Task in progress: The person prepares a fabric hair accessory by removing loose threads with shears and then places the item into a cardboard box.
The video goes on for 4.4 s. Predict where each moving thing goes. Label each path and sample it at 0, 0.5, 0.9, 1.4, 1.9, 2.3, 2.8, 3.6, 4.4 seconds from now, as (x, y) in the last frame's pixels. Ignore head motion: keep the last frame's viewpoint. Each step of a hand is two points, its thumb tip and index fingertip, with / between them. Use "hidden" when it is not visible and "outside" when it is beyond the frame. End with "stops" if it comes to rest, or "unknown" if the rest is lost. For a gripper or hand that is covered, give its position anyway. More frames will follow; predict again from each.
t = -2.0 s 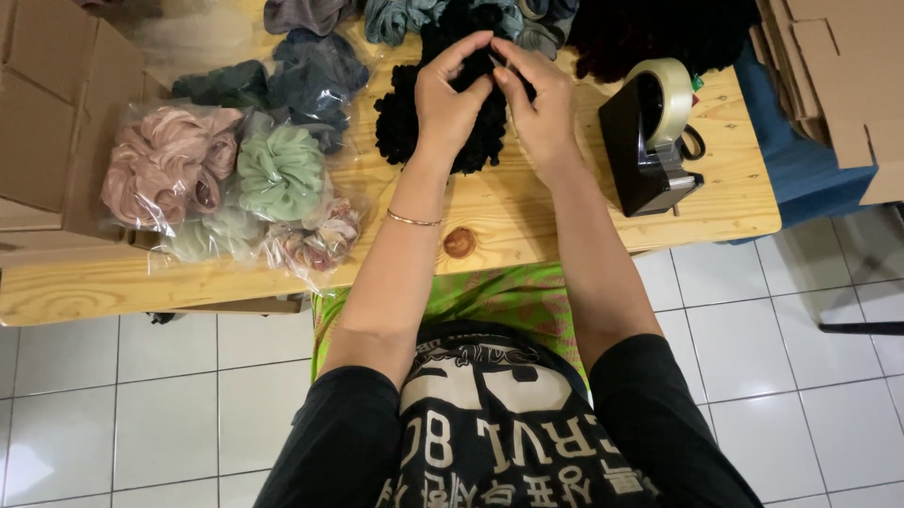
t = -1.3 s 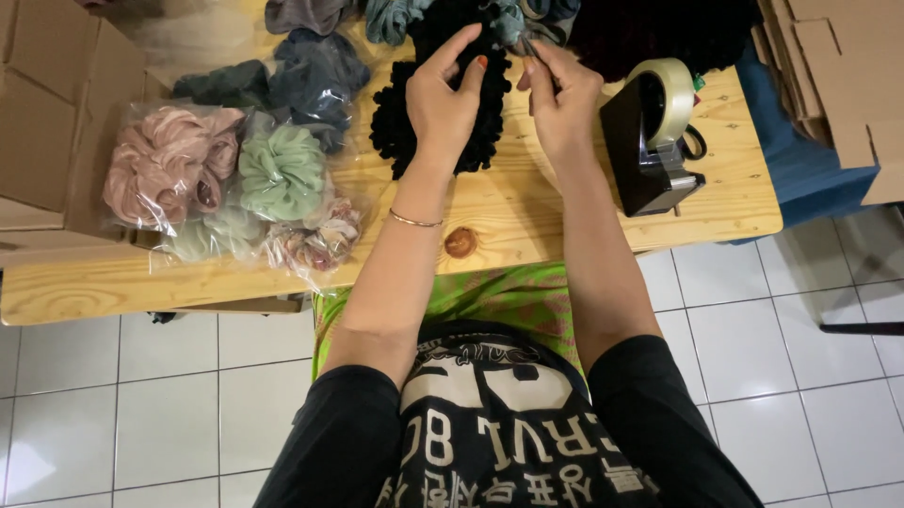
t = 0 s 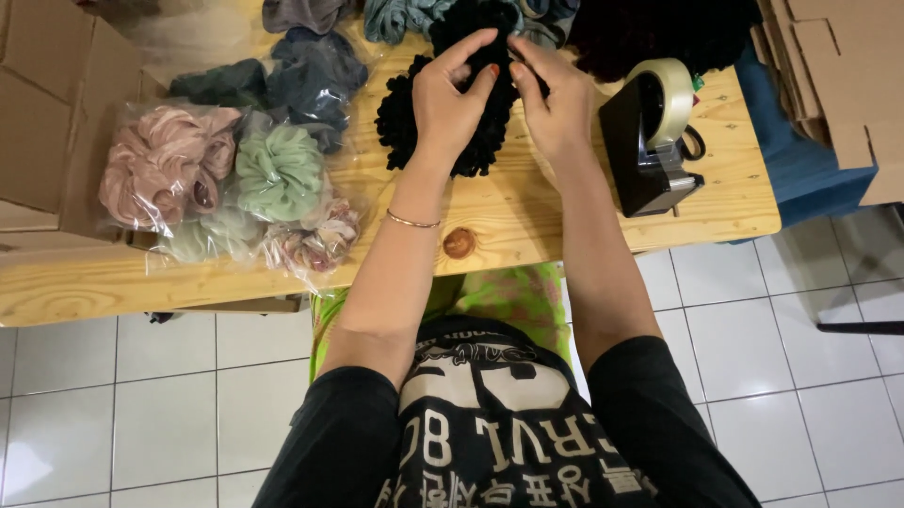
black ruffled fabric scrunchie: (446, 96) (448, 94) (457, 89) (466, 86) (461, 85) (479, 99) (460, 70) (448, 85) (460, 37)
black thread snips: (520, 56) (535, 58) (546, 60) (541, 57) (565, 48) (570, 49) hidden hidden (613, 48)
left hand: (493, 67)/(495, 34) (484, 56)/(498, 39) (489, 93)/(514, 101) (501, 92)/(487, 64) (499, 68)/(475, 51) (523, 82)/(515, 71) (483, 67)/(499, 30) (496, 71)/(498, 44) (455, 43)/(451, 21)
right hand: (518, 66)/(512, 39) (521, 60)/(510, 47) (536, 75)/(527, 54) (526, 68)/(531, 33) (541, 56)/(542, 29) (544, 45)/(538, 38) (571, 32)/outside (517, 56)/(505, 34) (615, 95)/(617, 70)

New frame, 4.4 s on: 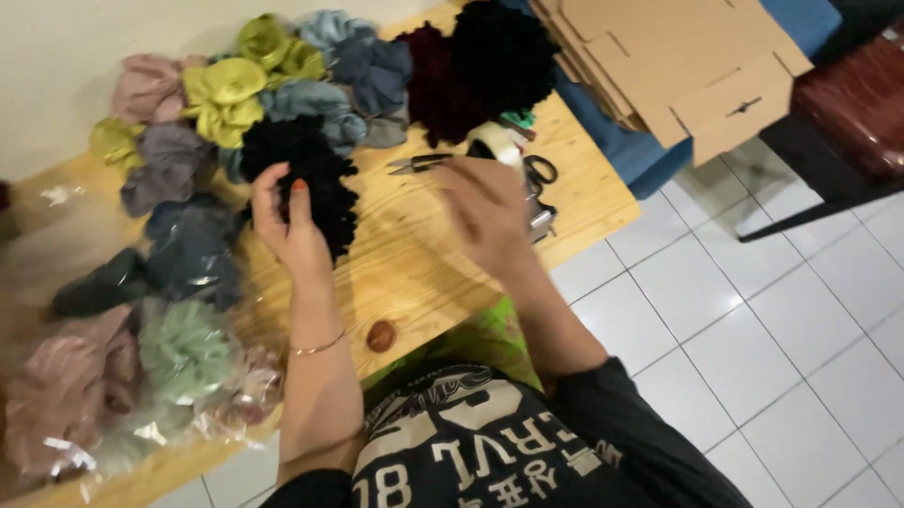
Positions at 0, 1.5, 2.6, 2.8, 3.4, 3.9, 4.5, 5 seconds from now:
black ruffled fabric scrunchie: (302, 178) (249, 180) outside outside (285, 296) (325, 264) (332, 271) (342, 260)
brown cardboard mailer box: (685, 63) (757, 105) (372, 218) (366, 249) (328, 293) stops
left hand: (301, 184)/(288, 169) (261, 202)/(236, 203) (51, 376)/outside (103, 357)/(42, 340) (241, 303)/(243, 237) (331, 286)/(289, 228) (313, 283)/(311, 234) (323, 278)/(321, 232)
right hand: (441, 196)/(434, 177) (903, 69)/(895, 45) (485, 228)/(474, 201) (469, 300)/(455, 287) (360, 274)/(337, 200) (372, 252)/(347, 236) (369, 267)/(343, 216) (417, 311)/(397, 254)

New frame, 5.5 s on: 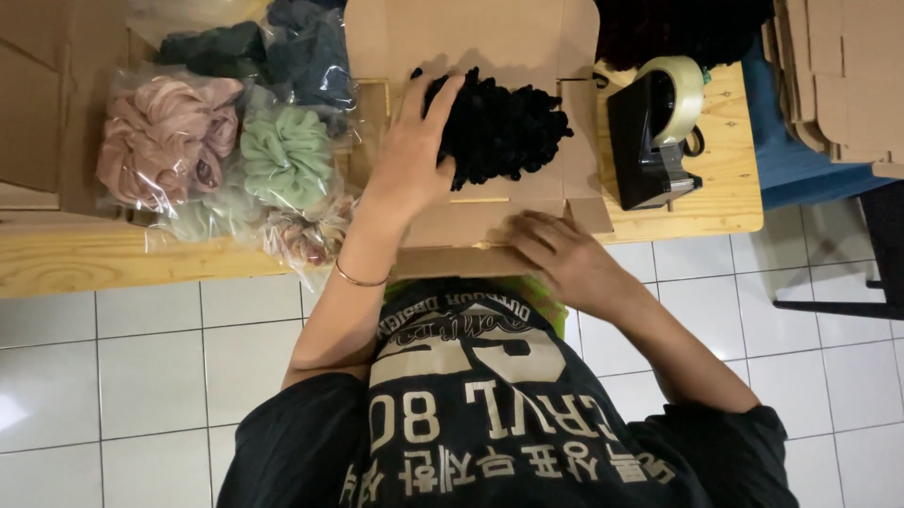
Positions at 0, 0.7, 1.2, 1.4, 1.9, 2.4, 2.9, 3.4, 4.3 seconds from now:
brown cardboard mailer box: (477, 141) (477, 126) (473, 129) (474, 131) (479, 130) (480, 132) (490, 131) (492, 127) (497, 134)
left hand: (441, 156)/(461, 78) (379, 278)/(389, 270) (374, 275)/(367, 208) (374, 282)/(387, 219) (381, 238)/(390, 223) (393, 235)/(404, 201) (424, 213)/(433, 215) (425, 224)/(420, 233) (420, 225)/(412, 249)
right hand: (520, 275)/(496, 241) (534, 236)/(512, 227) (560, 235)/(538, 224) (564, 237)/(542, 226) (572, 239)/(549, 231) (560, 241)/(540, 232) (562, 229)/(548, 234) (619, 198)/(593, 178) (607, 208)/(599, 212)

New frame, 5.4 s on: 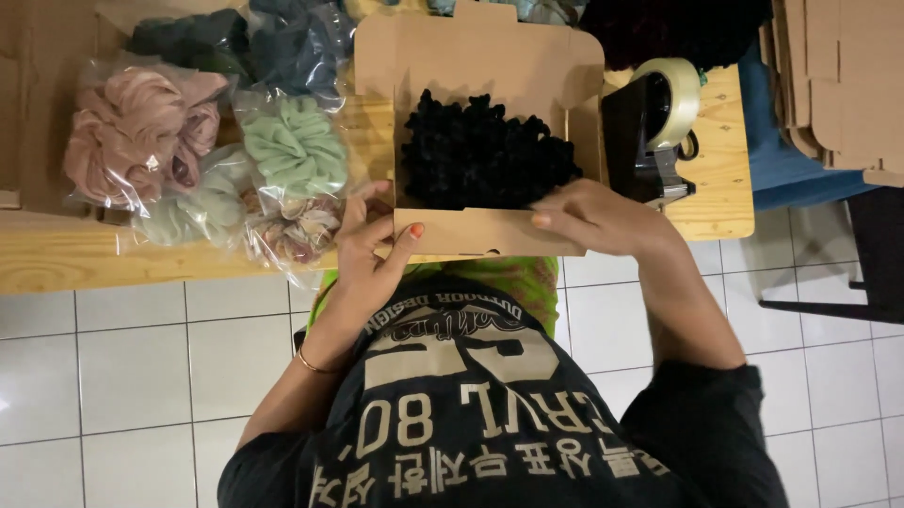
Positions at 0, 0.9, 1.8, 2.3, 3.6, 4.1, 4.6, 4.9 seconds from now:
black ruffled fabric scrunchie: (484, 155) (484, 155) (484, 155) (484, 155) (460, 154) (475, 178) (469, 185) (468, 194)
mint green scrunchie in clear bag: (295, 145) (295, 145) (295, 145) (295, 145) (295, 145) (274, 132) (323, 150) (323, 150)
left hand: (418, 223)/(411, 243) (414, 208)/(384, 163) (465, 235)/(438, 223) (464, 236)/(463, 233) (405, 199)/(393, 170) (363, 165)/(352, 134) (421, 182)/(414, 139) (464, 267)/(499, 188)
right hand: (546, 207)/(537, 224) (498, 202)/(481, 158) (497, 247)/(497, 200) (505, 238)/(500, 230) (482, 191)/(450, 105) (495, 209)/(459, 158) (498, 216)/(472, 168) (480, 256)/(476, 196)

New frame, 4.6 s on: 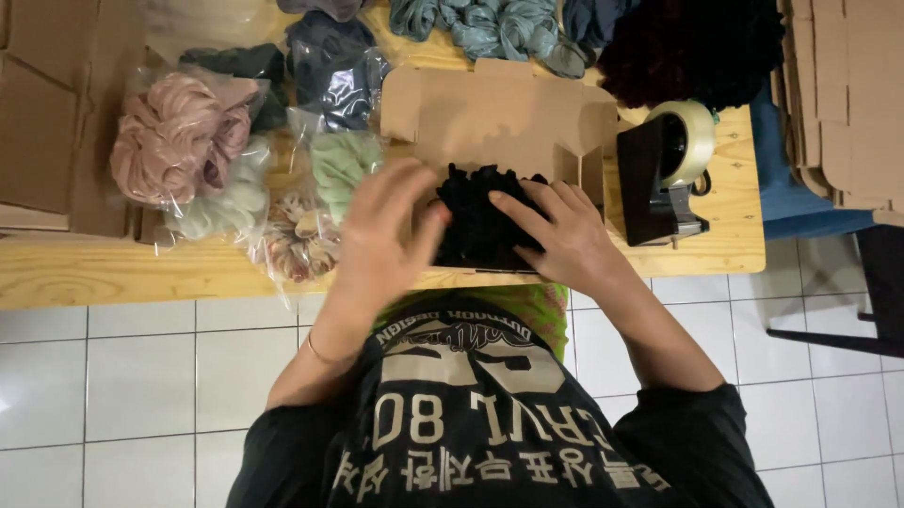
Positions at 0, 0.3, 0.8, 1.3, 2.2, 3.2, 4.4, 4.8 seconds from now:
black ruffled fabric scrunchie: (494, 217) (496, 228) (506, 232) (520, 238) (513, 234) (525, 241) (527, 241) (521, 229)
brown cardboard mailer box: (506, 169) (506, 169) (506, 169) (509, 175) (513, 177) (515, 174) (514, 176) (511, 188)
left hand: (446, 212)/(442, 171) (482, 293)/(520, 219) (488, 283)/(525, 211) (493, 279)/(522, 224) (446, 206)/(459, 139) (471, 294)/(522, 229) (481, 292)/(509, 226) (497, 282)/(502, 211)
right hand: (515, 243)/(493, 198) (498, 283)/(497, 225) (514, 280)/(528, 236) (588, 199)/(580, 162) (533, 282)/(545, 212) (553, 298)/(563, 189) (510, 116)/(517, 48) (560, 111)/(587, 116)

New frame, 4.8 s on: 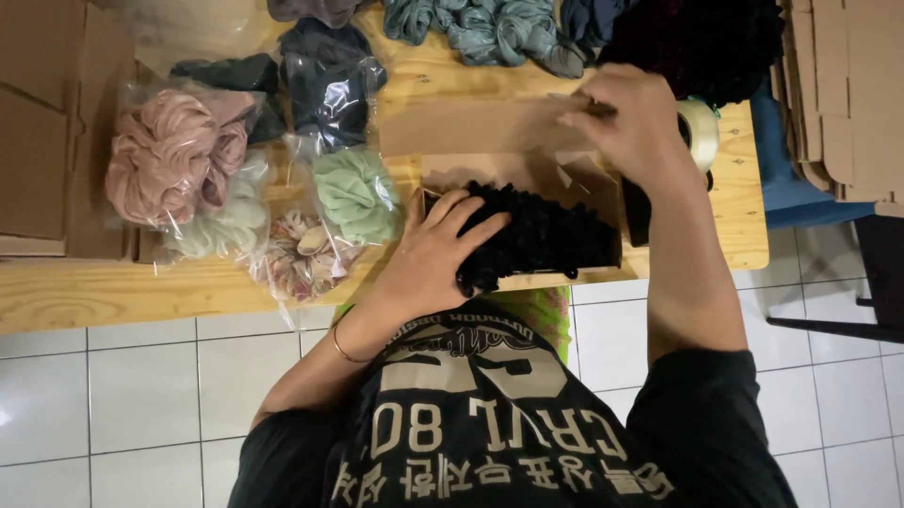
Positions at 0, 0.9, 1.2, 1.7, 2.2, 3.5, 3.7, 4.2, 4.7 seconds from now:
black ruffled fabric scrunchie: (525, 237) (538, 230) (540, 232) (552, 246) (545, 252) (525, 230) stops
brown cardboard mailer box: (514, 195) (519, 212) (521, 199) (524, 211) (521, 212) (528, 214) (519, 214) stops
left hand: (503, 291)/(506, 219) (478, 276)/(502, 216) (482, 275)/(502, 216) (460, 233)/(496, 202) (474, 251)/(493, 232) (438, 210)/(425, 170) (423, 204)/(420, 164) (422, 197)/(419, 163) (466, 237)/(437, 155)
right hand: (562, 116)/(590, 120) (642, 172)/(628, 161) (652, 135)/(634, 120) (635, 207)/(618, 188) (636, 214)/(613, 194) (597, 224)/(632, 177) (594, 222)/(628, 180) (584, 225)/(616, 184) (602, 245)/(628, 213)

